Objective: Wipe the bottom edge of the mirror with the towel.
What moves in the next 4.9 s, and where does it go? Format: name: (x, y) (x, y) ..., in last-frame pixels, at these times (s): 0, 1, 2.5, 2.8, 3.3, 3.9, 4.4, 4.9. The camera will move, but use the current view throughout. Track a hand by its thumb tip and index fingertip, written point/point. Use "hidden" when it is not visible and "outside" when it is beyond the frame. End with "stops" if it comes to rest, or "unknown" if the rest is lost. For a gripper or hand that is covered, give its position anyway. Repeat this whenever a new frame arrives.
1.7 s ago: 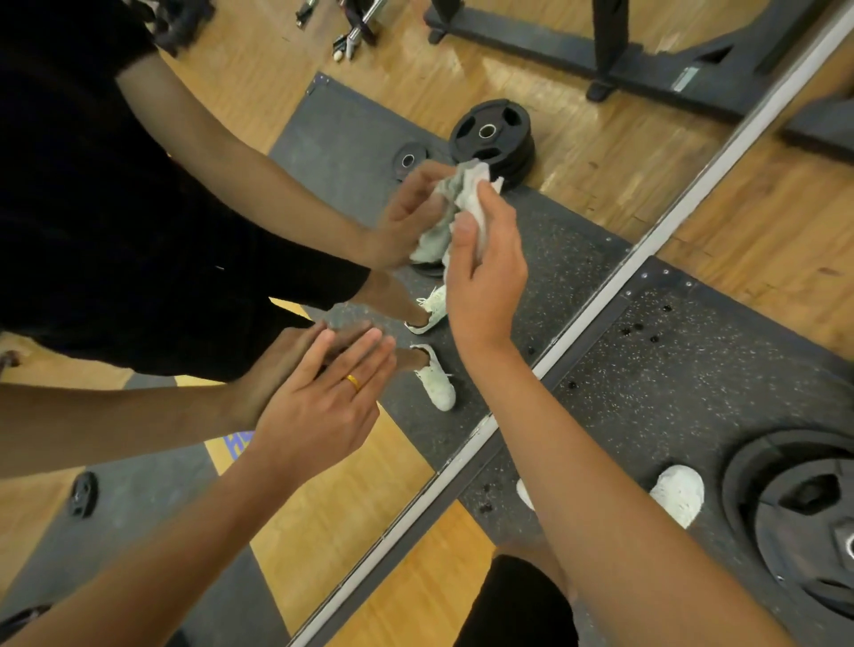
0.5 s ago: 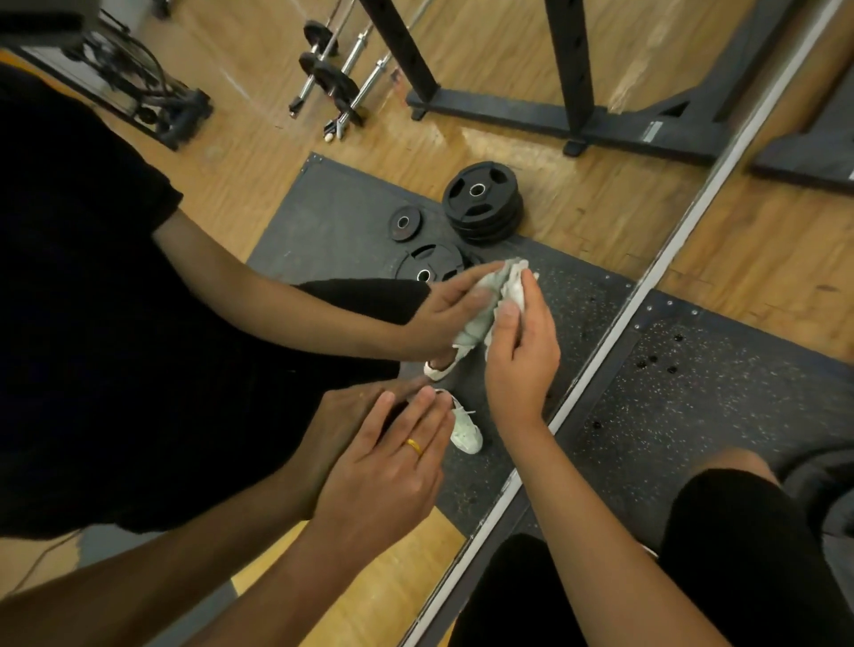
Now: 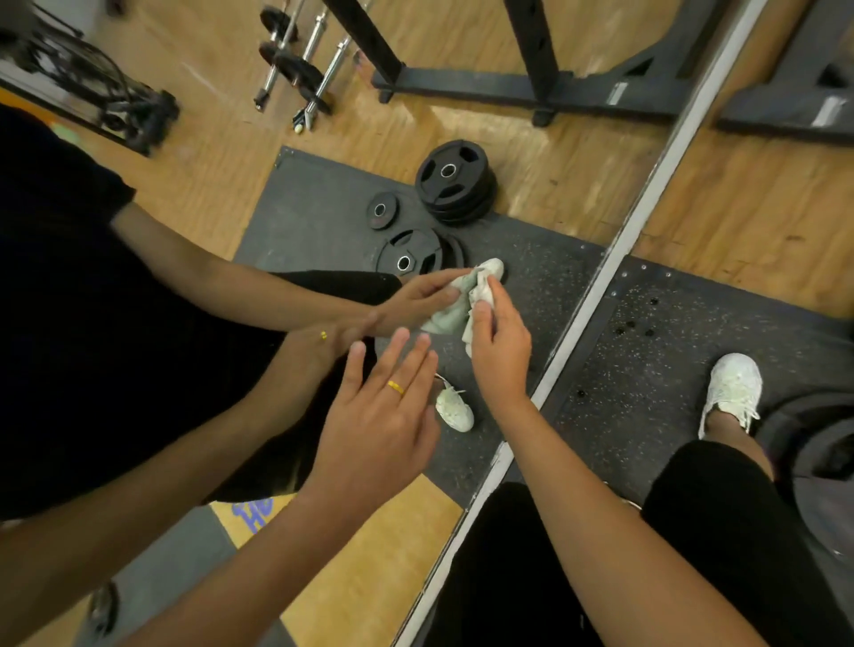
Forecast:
small white towel: (479, 302) (473, 248) (557, 149) (565, 124) (565, 90) (575, 74) (592, 35) (599, 17)
left hand: (424, 407)/(420, 356) (401, 385)/(408, 353) (466, 237)/(468, 179) (470, 235)/(473, 186) (545, 197)/(550, 155) (537, 167)/(528, 134) (539, 162)/(530, 134) (543, 160)/(530, 144)
right hand: (486, 302)/(490, 274) (475, 264)/(486, 232) (572, 141)/(576, 129) (573, 114)/(580, 99) (576, 89)/(585, 67) (587, 73)/(594, 49) (605, 38)/(616, 14) (612, 22)/outside

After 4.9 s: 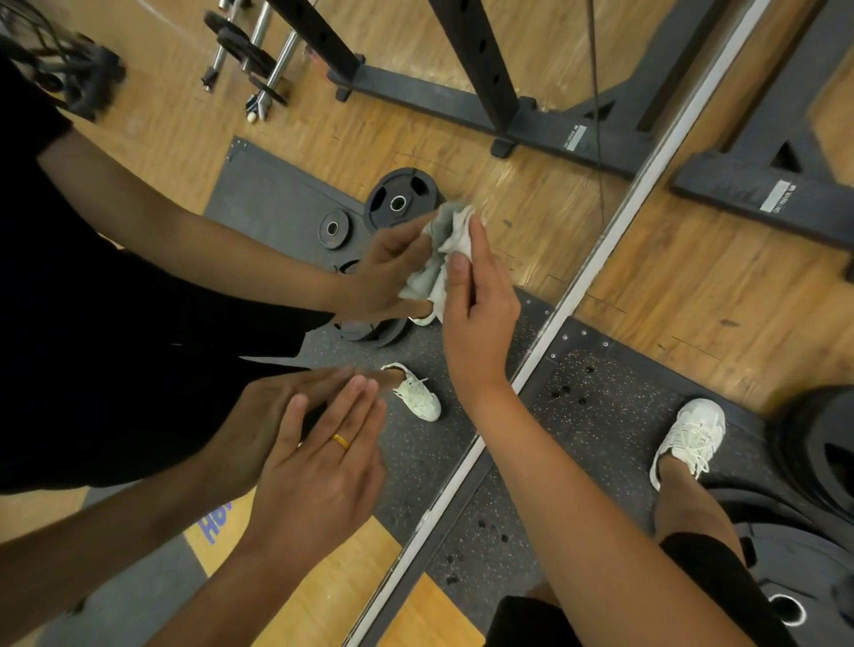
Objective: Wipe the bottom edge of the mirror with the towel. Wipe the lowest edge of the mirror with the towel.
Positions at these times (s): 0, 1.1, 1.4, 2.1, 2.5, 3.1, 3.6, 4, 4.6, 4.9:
small white towel: (455, 248) (546, 191) (561, 159) (578, 154) (562, 170) (569, 153) (557, 187) (542, 208) (498, 296) (498, 282)
left hand: (369, 438)/(368, 395) (427, 359)/(427, 320) (431, 360)/(431, 318) (427, 352)/(429, 316) (431, 346)/(426, 305) (450, 387)/(427, 381) (457, 370)/(437, 371) (452, 370)/(438, 370) (453, 384)/(436, 381) (410, 438)/(384, 454)
right hand: (466, 259)/(483, 223) (555, 188)/(565, 173) (572, 157)/(585, 137) (591, 143)/(598, 125) (567, 175)/(581, 135) (574, 173)/(580, 139) (562, 206)/(563, 173) (545, 227)/(544, 196) (504, 305)/(496, 286) (503, 290)/(499, 264)

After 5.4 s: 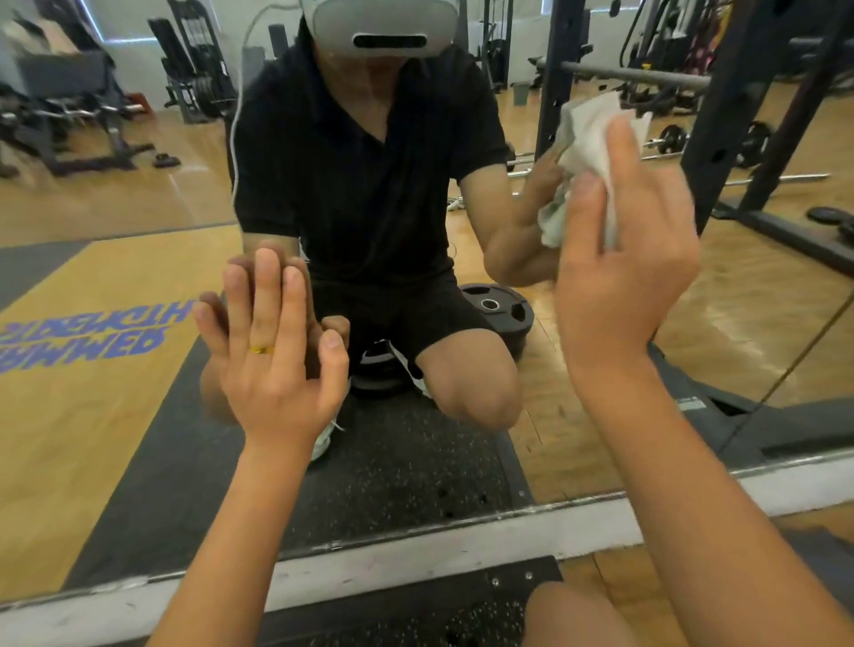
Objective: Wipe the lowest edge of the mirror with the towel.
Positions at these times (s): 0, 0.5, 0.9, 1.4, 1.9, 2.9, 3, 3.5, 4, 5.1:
small white towel: (596, 160) (525, 168) (511, 157) (482, 201) (401, 239) (411, 254) (419, 256) (366, 275) (295, 274) (307, 265)
left hand: (316, 321)/(276, 261) (319, 322)/(282, 262) (294, 326)/(256, 271) (275, 328)/(233, 274) (295, 324)/(276, 273) (380, 302)/(397, 260) (399, 307)/(406, 265) (349, 326)/(345, 292) (281, 322)/(276, 290) (270, 313)/(278, 273)
right hand: (586, 188)/(619, 142) (518, 196)/(542, 150) (508, 175)/(535, 126) (500, 198)/(524, 152) (404, 293)/(420, 222) (459, 443)/(487, 383) (456, 446)/(482, 388) (438, 381)/(471, 338) (440, 381)/(472, 338) (369, 371)/(383, 321)

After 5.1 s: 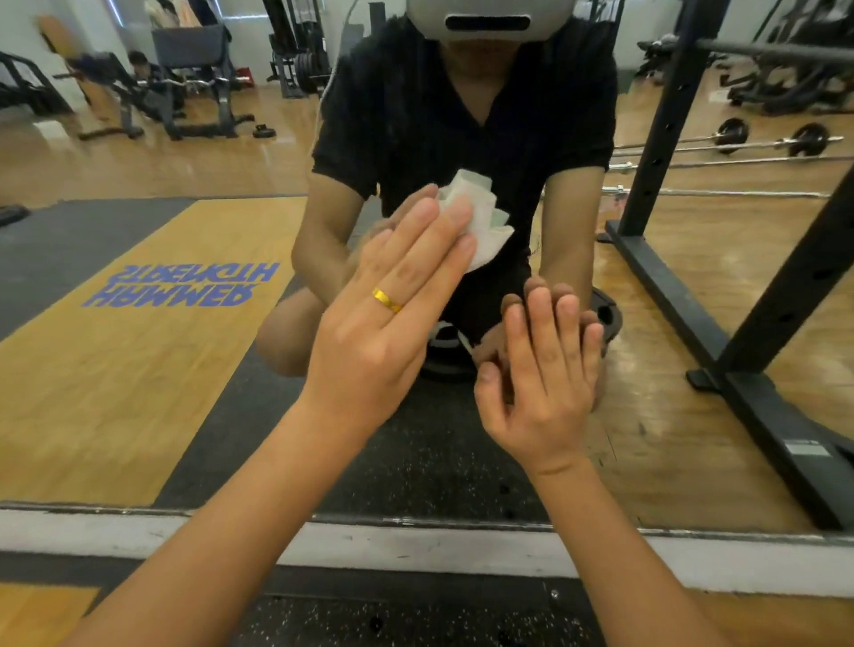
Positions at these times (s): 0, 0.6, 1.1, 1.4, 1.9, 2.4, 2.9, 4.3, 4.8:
small white towel: (470, 224) (460, 164) (446, 139) (385, 155) (326, 186) (259, 181) (216, 216) (113, 286) (120, 291)
left hand: (418, 273)/(440, 229) (416, 221)/(436, 170) (407, 215)/(413, 165) (361, 231)/(359, 183) (306, 249)/(291, 201) (241, 245)/(221, 193) (209, 275)/(176, 229) (113, 320)/(87, 291) (128, 321)/(81, 286)
right hand: (497, 351)/(530, 298) (461, 349)/(532, 284) (458, 354)/(518, 286) (402, 348)/(428, 284) (387, 350)/(399, 285) (344, 356)/(337, 296) (310, 357)/(278, 310) (243, 372)/(203, 334) (215, 345)/(183, 304)

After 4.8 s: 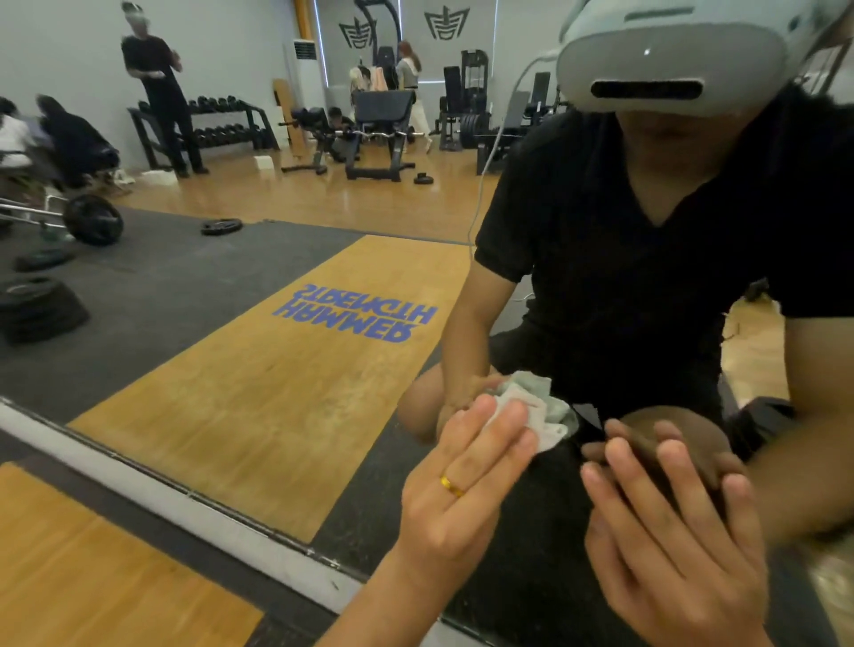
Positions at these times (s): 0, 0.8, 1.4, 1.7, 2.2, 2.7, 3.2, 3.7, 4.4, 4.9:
small white towel: (528, 416) (488, 352) (438, 362) (396, 356) (403, 328) (360, 316) (298, 325) (230, 352) (232, 337) (209, 321)
left hand: (507, 440)/(514, 412) (448, 402)/(457, 375) (415, 399)/(414, 377) (379, 384)/(372, 360) (389, 368)/(389, 340) (354, 353)/(345, 325) (307, 358)/(286, 331) (241, 363)/(209, 339) (240, 361)/(224, 335) unknown
right hand: (609, 500)/(596, 448) (606, 495)/(597, 448) (597, 487)/(595, 450) (601, 484)/(593, 451) (609, 494)/(591, 457) (553, 503)/(528, 460) (460, 474)/(434, 438) (282, 367)/(269, 327) (324, 452)/(297, 418) (296, 402)/(281, 350)

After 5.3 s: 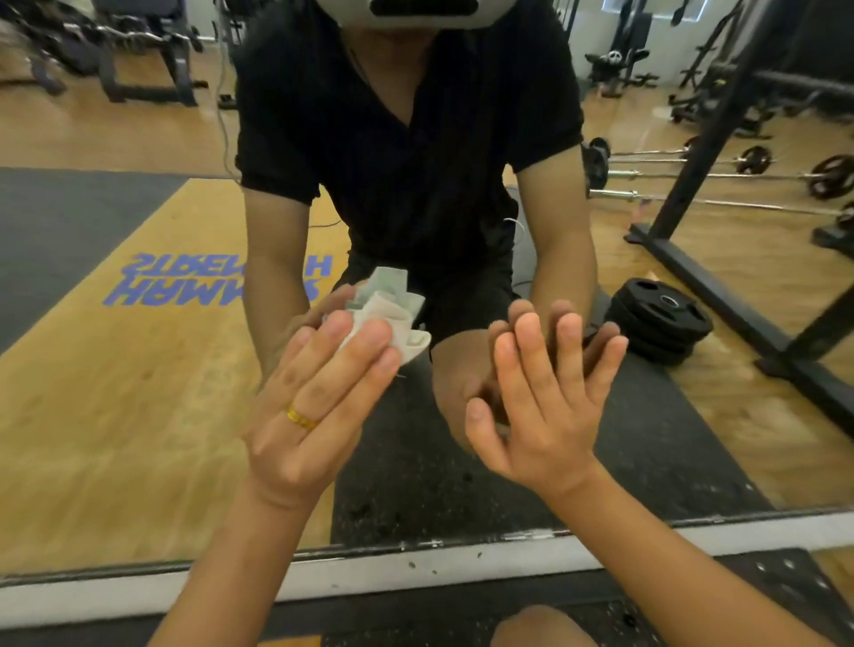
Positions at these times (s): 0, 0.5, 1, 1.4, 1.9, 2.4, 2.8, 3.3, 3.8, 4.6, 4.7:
small white towel: (338, 291) (274, 276) (223, 271) (259, 278) (323, 261) (163, 254) (23, 227) (65, 228) (63, 256) outside outside
right hand: (480, 386)/(513, 321) (478, 381)/(513, 320) (477, 380)/(511, 321) (479, 381)/(514, 323) (481, 381)/(514, 322) (481, 384)/(513, 329) (476, 390)/(505, 329) (466, 395)/(499, 324) (194, 350)/(180, 263) (204, 348)/(184, 266) (205, 349)/(179, 267)

